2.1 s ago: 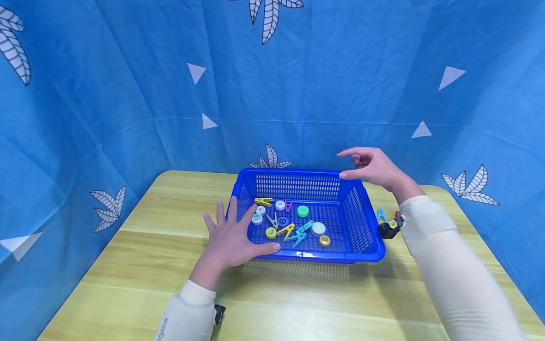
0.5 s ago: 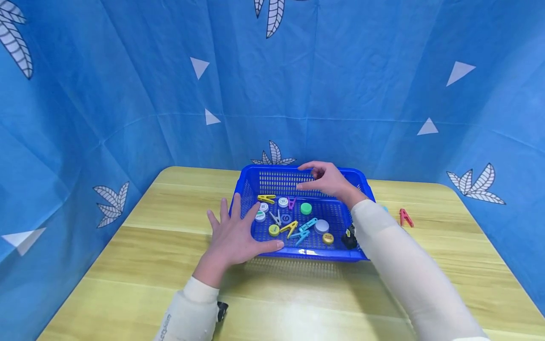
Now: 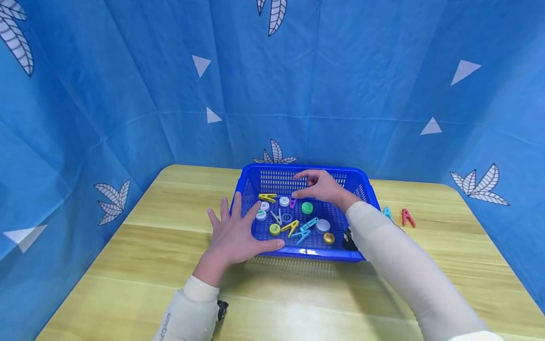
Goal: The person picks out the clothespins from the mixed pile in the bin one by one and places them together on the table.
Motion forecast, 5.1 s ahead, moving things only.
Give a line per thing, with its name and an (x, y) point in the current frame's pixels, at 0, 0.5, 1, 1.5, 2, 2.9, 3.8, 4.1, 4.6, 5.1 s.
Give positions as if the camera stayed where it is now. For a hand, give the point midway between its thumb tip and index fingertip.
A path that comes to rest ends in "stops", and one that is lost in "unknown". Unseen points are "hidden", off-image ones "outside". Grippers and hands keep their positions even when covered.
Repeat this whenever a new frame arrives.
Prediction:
purple clothespin: (293, 203) (293, 203) (293, 203) (293, 203) (294, 201) (293, 200) (303, 185) (309, 180) (325, 172) (343, 167)
right hand: (294, 187) (294, 195) (293, 201) (293, 205) (294, 206) (294, 203) (302, 188) (309, 183) (325, 177) (343, 170)

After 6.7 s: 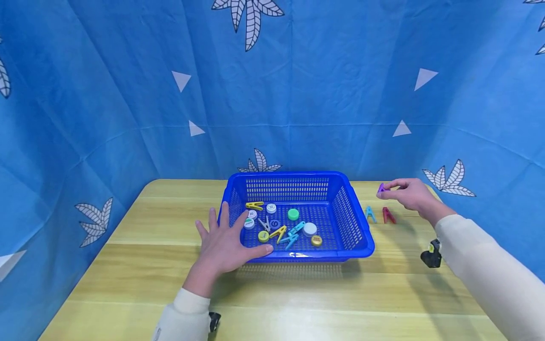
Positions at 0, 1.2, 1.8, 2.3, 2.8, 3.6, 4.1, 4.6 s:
purple clothespin: (382, 189) hidden (405, 213) (405, 215) (404, 215) (406, 216) (405, 213) (402, 213)

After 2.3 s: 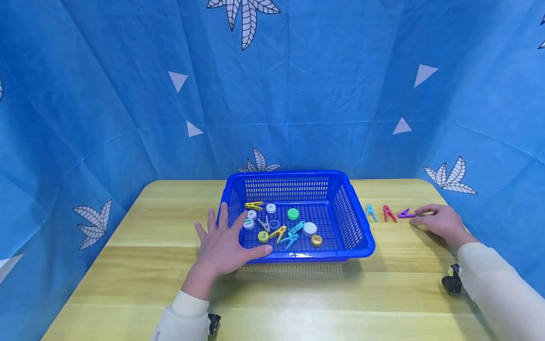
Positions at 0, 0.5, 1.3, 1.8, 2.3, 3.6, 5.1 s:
right hand: (411, 216) (412, 221) (411, 216) (406, 219) (406, 214) (362, 156) (298, 189)

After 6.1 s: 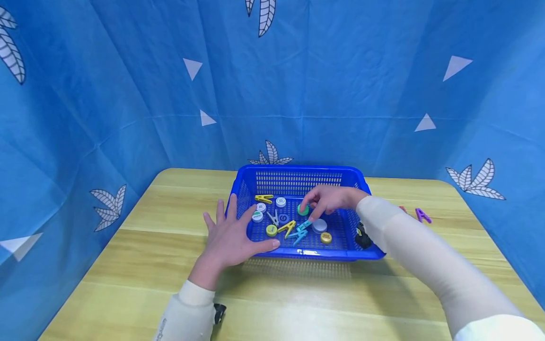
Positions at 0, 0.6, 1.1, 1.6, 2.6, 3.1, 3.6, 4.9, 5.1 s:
turquoise clothespin: (304, 225) (306, 226) (306, 224) (304, 220) (304, 204) (311, 191) (334, 186) (397, 214) (403, 219)
right hand: (307, 217) (314, 222) (315, 221) (311, 218) (311, 204) (319, 192) (342, 188) (403, 218) (410, 224)

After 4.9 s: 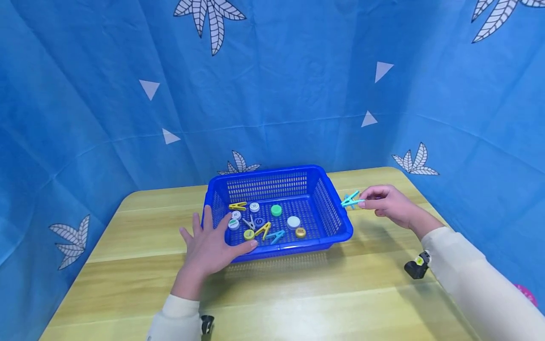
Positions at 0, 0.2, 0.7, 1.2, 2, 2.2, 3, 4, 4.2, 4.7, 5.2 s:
turquoise clothespin: (352, 200) (358, 204) (361, 219) (358, 221) (361, 221) (362, 224) (357, 224) stops
right hand: (359, 204) (365, 207) (367, 220) (365, 225) (366, 224) (366, 230) (360, 232) (360, 218) (360, 208) (347, 184) (327, 171)

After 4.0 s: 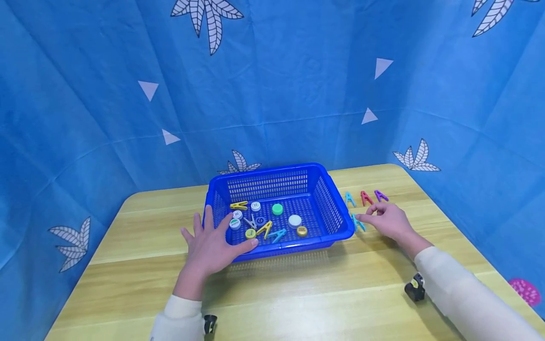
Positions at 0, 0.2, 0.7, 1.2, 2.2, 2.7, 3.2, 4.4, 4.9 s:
right hand: (362, 216) (362, 205) (348, 181) (327, 168) (279, 173) (266, 194) (266, 213) (269, 223) (268, 225)

